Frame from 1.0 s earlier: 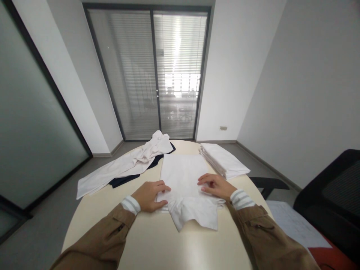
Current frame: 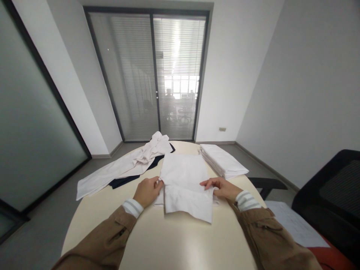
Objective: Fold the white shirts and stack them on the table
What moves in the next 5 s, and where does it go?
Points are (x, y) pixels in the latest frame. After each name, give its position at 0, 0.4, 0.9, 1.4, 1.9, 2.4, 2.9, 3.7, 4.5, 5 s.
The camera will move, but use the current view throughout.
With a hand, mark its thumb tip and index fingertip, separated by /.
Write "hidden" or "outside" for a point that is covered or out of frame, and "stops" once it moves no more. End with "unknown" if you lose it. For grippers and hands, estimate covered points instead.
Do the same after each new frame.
left hand: (162, 182)/(161, 187) (163, 175)/(164, 179) (174, 187)/(165, 171) (167, 187)/(165, 185) (170, 190)/(165, 177) (174, 191)/(175, 189) (174, 191)/(175, 192) (179, 208)/(175, 206) (180, 216)/(176, 206) (176, 196)/(173, 194)
right hand: (211, 194)/(206, 190) (209, 178)/(209, 182) (206, 187)/(207, 170) (206, 189)/(213, 184) (207, 190)/(209, 181) (200, 194)/(195, 188) (201, 190)/(198, 188) (199, 204)/(201, 203) (195, 224)/(181, 199) (200, 207)/(194, 193)

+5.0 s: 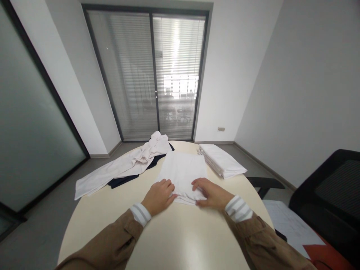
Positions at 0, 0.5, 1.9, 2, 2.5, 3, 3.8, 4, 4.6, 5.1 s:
white short-sleeved shirt: (183, 177) (184, 177) (182, 188) (182, 191) (183, 197) (183, 199) (182, 197) (182, 195) (183, 192) (182, 188)
left hand: (176, 195)/(173, 193) (173, 194)/(172, 192) (179, 209)/(171, 214) (180, 213)/(173, 218) (175, 208)/(182, 189) (172, 178)/(174, 168) (164, 169)/(160, 161) (164, 169)/(158, 160) (165, 171)/(163, 159) (166, 173)/(165, 165)
right hand: (200, 206)/(194, 192) (206, 197)/(199, 193) (191, 210)/(183, 187) (192, 216)/(183, 194) (191, 188)/(186, 182) (189, 180)/(188, 169) (196, 172)/(196, 164) (199, 170)/(199, 159) (197, 175)/(196, 165) (198, 180)/(194, 169)

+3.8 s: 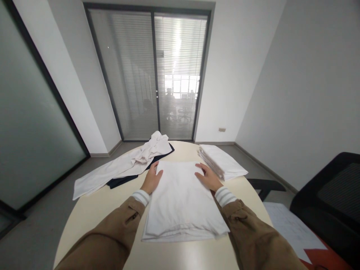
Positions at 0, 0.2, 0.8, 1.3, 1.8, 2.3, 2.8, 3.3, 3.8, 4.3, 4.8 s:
white short-sleeved shirt: (182, 200) (182, 198) (182, 195) (181, 190) (183, 189) (182, 187) (184, 185) (186, 191) (185, 192) (188, 191) (184, 193)
left hand: (163, 170)/(159, 162) (163, 171)/(157, 161) (164, 172)/(162, 160) (165, 175)/(164, 167) (165, 180)/(166, 166) (164, 177)/(164, 169) (162, 172)/(163, 169) (160, 176)/(155, 177) (162, 173)/(162, 170) (181, 185)/(183, 172) (184, 193)/(183, 178)
right hand: (196, 174)/(196, 165) (199, 172)/(199, 161) (197, 177)/(196, 167) (198, 182)/(194, 170) (202, 184)/(196, 172) (202, 181)/(199, 173) (204, 181)/(201, 175) (205, 178)/(203, 174) (204, 178)/(202, 175) (204, 178)/(203, 180) (180, 185)/(178, 174)

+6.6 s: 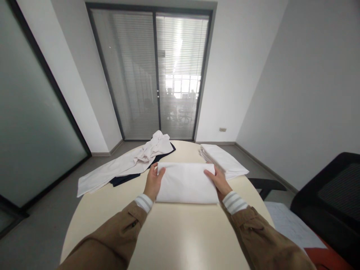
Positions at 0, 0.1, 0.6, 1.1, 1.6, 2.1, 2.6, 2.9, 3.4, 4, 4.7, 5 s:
white short-sleeved shirt: (186, 183) (185, 180) (185, 180) (188, 176) (190, 174) (218, 139) (221, 148) (223, 153) (220, 152) (222, 154) stops
left hand: (165, 168)/(161, 164) (163, 167)/(159, 163) (159, 166)/(161, 164) (170, 173)/(167, 168) (161, 167)/(163, 170) (172, 180)/(173, 178) (172, 181)/(173, 178) (171, 182)/(172, 178) (171, 182)/(173, 178) (164, 175)/(167, 170) (152, 167)/(155, 159) (152, 168)/(155, 161)
right hand: (204, 171)/(204, 166) (202, 175)/(201, 169) (203, 178)/(200, 169) (203, 176)/(203, 167) (205, 173)/(206, 163) (227, 148)/(232, 142) unknown

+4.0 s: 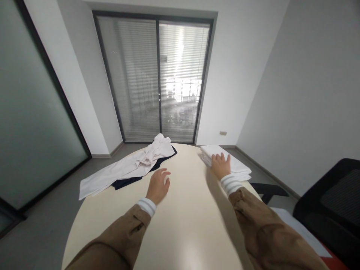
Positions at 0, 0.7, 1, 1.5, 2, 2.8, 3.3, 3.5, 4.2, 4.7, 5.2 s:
off-white collared shirt: (136, 163) (137, 163) (138, 165) (139, 164) (144, 164) (154, 186) (164, 181) (176, 178) (183, 188) (180, 187) (181, 185)
left hand: (167, 179)/(171, 174) (155, 170)/(158, 162) (155, 172)/(158, 165) (142, 165)/(141, 163) (161, 172)/(168, 164) (186, 190)/(188, 172) (182, 186)/(182, 176) (186, 181)/(187, 174) (184, 186)/(184, 169) (170, 173)/(171, 172) (164, 170)/(164, 167)
right hand: (211, 167)/(209, 157) (198, 178)/(195, 173) (198, 178)/(195, 174) (198, 178)/(196, 174) (196, 179)/(193, 169) (193, 182)/(189, 184) (187, 181)/(190, 174) (195, 174)/(196, 161) (190, 177)/(192, 167) (193, 173)/(195, 170) (198, 176)/(197, 165)

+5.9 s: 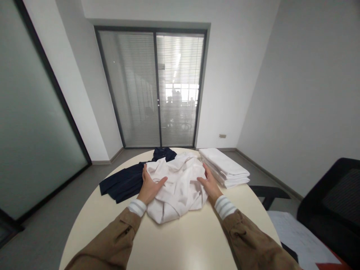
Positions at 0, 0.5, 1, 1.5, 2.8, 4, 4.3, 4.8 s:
off-white collared shirt: (177, 186) (178, 185) (175, 181) (171, 178) (173, 195) (180, 210) (182, 212) (179, 212)
left hand: (165, 176)/(145, 163) (180, 198)/(176, 196) (163, 176)/(162, 179) (154, 173)/(150, 173) (159, 183)/(158, 181) (163, 205)/(168, 192) (162, 184)/(163, 184) (150, 178)/(150, 175)
right hand: (199, 178)/(203, 163) (194, 183)/(199, 164) (194, 194)/(195, 167) (198, 175)/(198, 182) (198, 179)/(209, 161) (202, 206)/(197, 192) (203, 192)/(204, 192) (194, 180)/(193, 170)

